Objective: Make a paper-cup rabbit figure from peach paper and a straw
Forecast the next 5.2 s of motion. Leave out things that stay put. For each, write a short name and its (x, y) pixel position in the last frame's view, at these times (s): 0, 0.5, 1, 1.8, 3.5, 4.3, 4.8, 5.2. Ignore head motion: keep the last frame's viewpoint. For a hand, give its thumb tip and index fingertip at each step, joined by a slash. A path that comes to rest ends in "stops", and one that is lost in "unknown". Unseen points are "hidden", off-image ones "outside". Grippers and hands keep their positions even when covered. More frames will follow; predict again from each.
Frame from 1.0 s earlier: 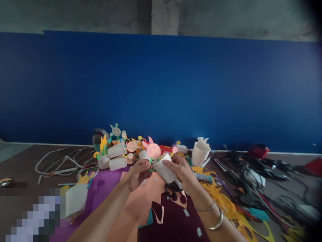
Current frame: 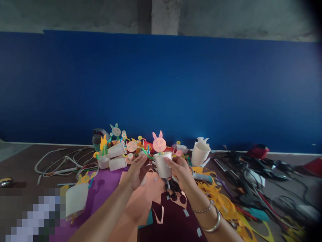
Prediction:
white paper cup with peach rabbit head and straws: (164, 165) (163, 166) (159, 166) (163, 174) (164, 182) (166, 184) (163, 177) (164, 181)
left hand: (147, 156)/(149, 157) (150, 159)/(151, 163) (156, 163)/(155, 154) (163, 172)/(161, 160) (153, 161)/(157, 164) (156, 164)/(159, 167) (150, 158)/(153, 160) (153, 162)/(154, 163)
right hand: (166, 158)/(165, 155) (165, 160)/(164, 154) (168, 156)/(167, 149) (170, 156)/(174, 162) (168, 160)/(174, 166) (168, 163)/(173, 167) (181, 148)/(178, 149) (168, 158)/(169, 150)

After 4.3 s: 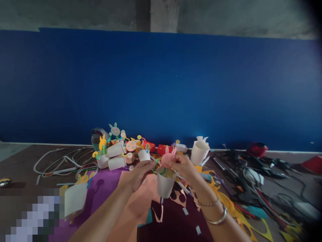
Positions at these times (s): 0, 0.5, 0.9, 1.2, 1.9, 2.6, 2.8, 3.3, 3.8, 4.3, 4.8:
white paper cup with peach rabbit head and straws: (165, 183) (163, 176) (164, 180) (164, 183) (151, 159) (159, 162) (154, 161) (152, 170) (149, 175) (148, 186) (150, 186)
left hand: (155, 163)/(158, 166) (150, 157)/(153, 159) (153, 161)/(154, 162) (155, 162)/(155, 164) (137, 149)/(136, 148) (143, 156)/(145, 157) (139, 154)/(140, 154) (142, 152)/(143, 153) (145, 153)/(145, 154) (155, 165)/(154, 166) (154, 164)/(154, 166)
right hand: (167, 162)/(172, 166) (180, 147)/(177, 148) (168, 157)/(168, 149) (161, 164)/(162, 163) (169, 174)/(165, 175) (149, 181)/(140, 179) (163, 172)/(159, 171) (172, 189)/(168, 185) unknown

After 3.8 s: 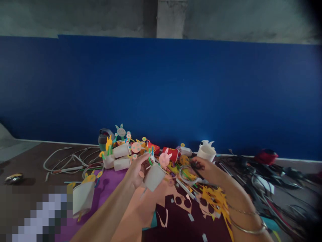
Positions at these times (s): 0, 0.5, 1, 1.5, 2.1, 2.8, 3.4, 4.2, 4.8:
white paper cup with peach rabbit head and straws: (154, 177) (154, 188) (156, 189) (155, 178) (157, 171) (163, 185) (162, 188) (165, 189) (169, 191)
left hand: (150, 154)/(150, 155) (161, 167)/(160, 168) (160, 166)/(160, 168) (149, 154)/(150, 154) (144, 154)/(145, 154) (156, 161)/(156, 164) (165, 166)/(165, 166) (168, 172)/(169, 170) (171, 173)/(167, 172)

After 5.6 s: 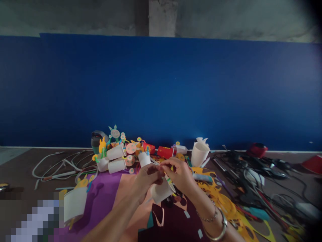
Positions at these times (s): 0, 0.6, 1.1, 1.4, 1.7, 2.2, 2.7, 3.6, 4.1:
white paper cup with peach rabbit head and straws: (162, 191) (157, 185) (154, 165) (160, 168) (163, 180) (161, 214) (160, 180) (162, 187) (161, 187)
small peach paper circle: hidden hidden (141, 157) (142, 156) (149, 160) (149, 160) (148, 159) hidden hidden
left hand: (164, 171)/(162, 171) (155, 161)/(156, 165) (138, 156)/(137, 155) (146, 156)/(147, 158) (153, 160)/(151, 166) (157, 193)/(159, 191) (151, 160)/(151, 162) (159, 167)/(158, 168) (158, 165)/(160, 165)
right hand: (165, 166)/(160, 166) (176, 156)/(172, 149) (162, 166)/(162, 163) (170, 156)/(169, 160) (171, 161)/(171, 167) (173, 197)/(173, 198) (167, 164)/(167, 164) (165, 165)/(171, 170) (163, 163)/(166, 170)

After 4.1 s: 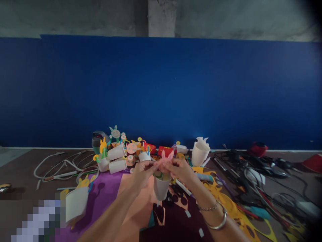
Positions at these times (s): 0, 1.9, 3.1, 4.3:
white paper cup with peach rabbit head and straws: (162, 186) (159, 175) (157, 172) (153, 167)
small peach paper circle: hidden hidden (141, 154) (131, 158)
right hand: (164, 162)/(167, 170) (167, 163)/(167, 162) (168, 157)/(168, 162) (159, 186)/(158, 186)

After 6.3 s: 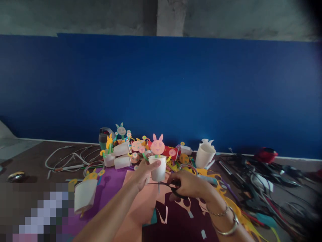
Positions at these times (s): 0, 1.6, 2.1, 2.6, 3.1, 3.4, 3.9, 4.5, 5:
white paper cup with peach rabbit head and straws: (157, 167) (164, 177) (168, 173) (163, 175) (164, 174) (163, 172) (161, 166) (156, 168) (157, 168)
black-handled scissors: (169, 186) (172, 193) stops
small peach paper circle: (142, 149) (153, 153) (160, 160) (150, 154) (149, 154) (147, 155) (148, 151) hidden hidden
left hand: (160, 161)/(159, 156) (167, 177)/(167, 158) (178, 184)/(169, 158) (167, 168)/(163, 158) (169, 169)/(162, 159) (166, 167)/(161, 157) (161, 167)/(159, 165) (162, 170)/(162, 168) (163, 172)/(164, 168)
right hand: (173, 199)/(169, 188) (179, 162)/(173, 161) unknown

